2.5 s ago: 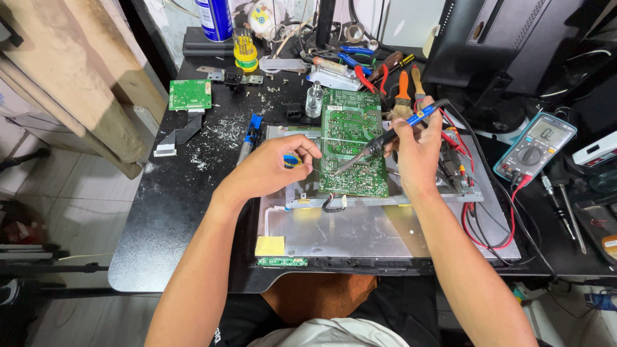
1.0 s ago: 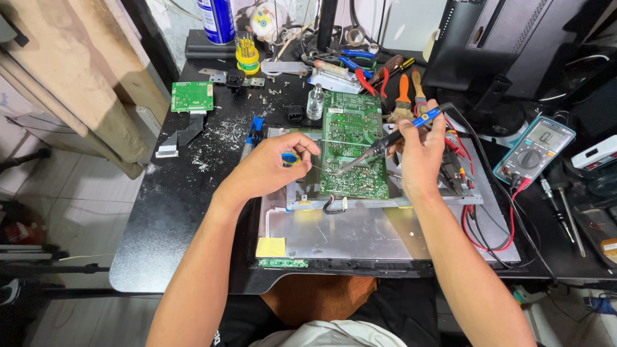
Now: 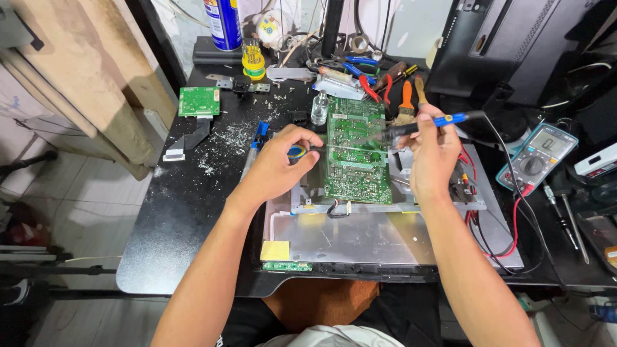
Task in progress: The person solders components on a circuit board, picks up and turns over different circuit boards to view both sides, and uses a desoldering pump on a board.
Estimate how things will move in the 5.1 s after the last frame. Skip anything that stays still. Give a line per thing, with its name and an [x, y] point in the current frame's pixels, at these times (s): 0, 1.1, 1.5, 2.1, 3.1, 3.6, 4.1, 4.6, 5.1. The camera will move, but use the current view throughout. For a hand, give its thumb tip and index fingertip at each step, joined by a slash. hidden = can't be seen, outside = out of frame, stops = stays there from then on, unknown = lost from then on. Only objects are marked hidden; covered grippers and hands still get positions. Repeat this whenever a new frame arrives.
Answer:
blue and black soldering iron: [413, 128] [440, 97] [478, 99] outside outside outside outside hidden hidden
large green and orange power circuit board: [358, 151] [358, 151] [358, 151] [358, 151] [358, 151] [358, 151] [358, 151] [358, 151] [403, 146]
left hand: [317, 157]/[319, 144] [311, 154]/[299, 130] [316, 137]/[295, 98] [558, 188]/[566, 167] outside outside outside [479, 77]/[478, 70] [372, 116]/[366, 111]
right hand: [426, 115]/[422, 107] [463, 90]/[450, 89] [503, 96]/[489, 93] outside outside outside outside [518, 135]/[509, 137] [428, 133]/[430, 140]

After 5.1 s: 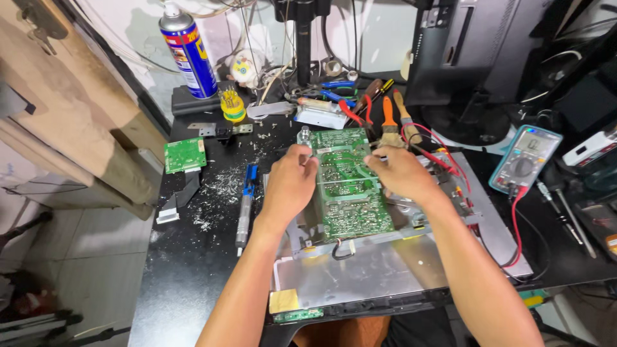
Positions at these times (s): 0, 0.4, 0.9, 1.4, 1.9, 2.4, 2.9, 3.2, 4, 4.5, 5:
large green and orange power circuit board: [349, 184] [326, 184] [279, 158] [255, 155] [264, 159] [265, 164] [269, 159] [287, 156] [375, 173] stops
left hand: [315, 161]/[308, 156] [293, 164]/[284, 157] [302, 195]/[243, 147] [212, 166]/[269, 143] [208, 164]/[281, 143] [215, 166]/[284, 146] [223, 165]/[282, 146] [298, 184]/[274, 146] [225, 164]/[222, 157] [253, 185]/[241, 176] [191, 168]/[191, 166]
right hand: [367, 162]/[371, 165] [345, 162]/[343, 157] [307, 150]/[301, 138] [366, 126]/[366, 120] [368, 148]/[370, 143] [369, 148]/[371, 144] [370, 146]/[373, 141] [359, 144]/[353, 138] [383, 151]/[376, 146] [379, 164]/[382, 159] [260, 183]/[263, 160]

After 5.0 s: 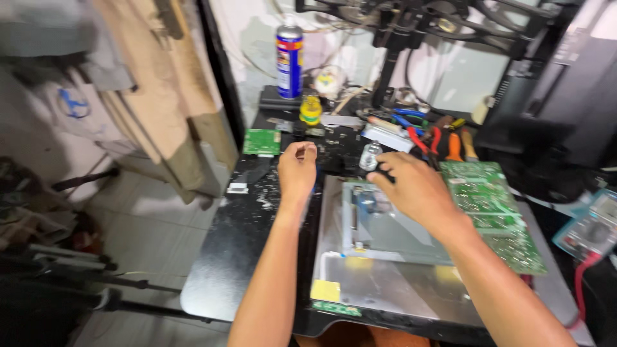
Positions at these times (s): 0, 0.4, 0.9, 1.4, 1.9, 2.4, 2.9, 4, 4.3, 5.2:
blue and yellow solder wire spool: [365, 200] [365, 200] [365, 200] [365, 200] [375, 194] [383, 188] [354, 193] hidden hidden hidden
small green circuit board with ribbon cable: [262, 142] [262, 142] [258, 139] [288, 102] [446, 97] [483, 125] [432, 150] [412, 169] [418, 185] [418, 186]
left hand: [313, 145]/[311, 144] [232, 149]/[232, 141] [228, 154]/[226, 146] [221, 139]/[224, 131] [391, 197]/[386, 178] [381, 204]/[377, 189] [354, 208]/[349, 192] [383, 186]/[391, 172] [399, 205]/[409, 195] [394, 187]/[397, 171]
right hand: [373, 177]/[381, 159] [284, 163]/[275, 137] [272, 158]/[260, 127] [292, 129]/[304, 98] [435, 123]/[468, 102] [469, 149]/[499, 136] [428, 182]/[462, 150] [411, 199]/[440, 167] [402, 211]/[431, 158] [404, 212]/[437, 167]

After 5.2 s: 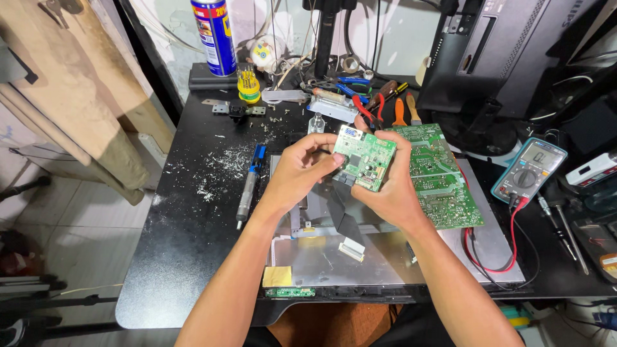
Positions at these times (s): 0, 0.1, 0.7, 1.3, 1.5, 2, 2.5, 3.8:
small green circuit board with ribbon cable: [363, 157] [361, 155] [348, 141] [354, 138] [353, 138] [353, 138] [353, 137] [339, 133]
left hand: [339, 161]/[342, 143] [336, 157]/[338, 141] [325, 147]/[323, 130] [321, 145]/[329, 130] [321, 145]/[328, 130] [320, 146]/[328, 130] [320, 145]/[328, 129] [324, 154]/[323, 141]
right hand: [355, 187]/[380, 134] [351, 186]/[379, 128] [371, 158]/[386, 124] [379, 152]/[387, 124] [380, 153]/[387, 124] [380, 154]/[386, 123] [372, 159]/[386, 123] [353, 168]/[380, 126]

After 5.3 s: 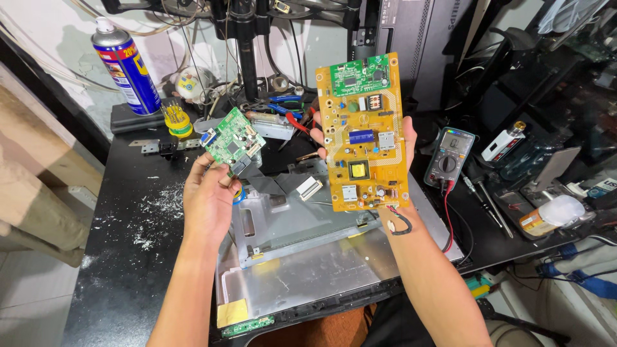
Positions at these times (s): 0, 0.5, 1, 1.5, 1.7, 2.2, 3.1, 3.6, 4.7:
large green and orange power circuit board: [363, 133] [362, 136] [365, 137] [387, 138] [383, 141] [378, 140] [366, 180] stops
small green circuit board with ribbon cable: [232, 141] [230, 140] [229, 140] [229, 138] [230, 139] [231, 140] [250, 142] [261, 146] [268, 156]
left hand: [223, 167]/[217, 154] [220, 167]/[215, 155] [221, 166]/[213, 154] [222, 166]/[213, 152] [222, 166]/[213, 152] [222, 167]/[214, 154] [235, 168]/[229, 149] [244, 170]/[240, 153] [250, 170]/[252, 162]
right hand: [414, 116]/[337, 98] [418, 118]/[334, 101] [426, 124]/[343, 101] [457, 134]/[357, 103] [454, 138]/[364, 89] [445, 133]/[355, 97] [340, 181]/[367, 148] [297, 165]/[303, 135] [281, 169]/[289, 141]

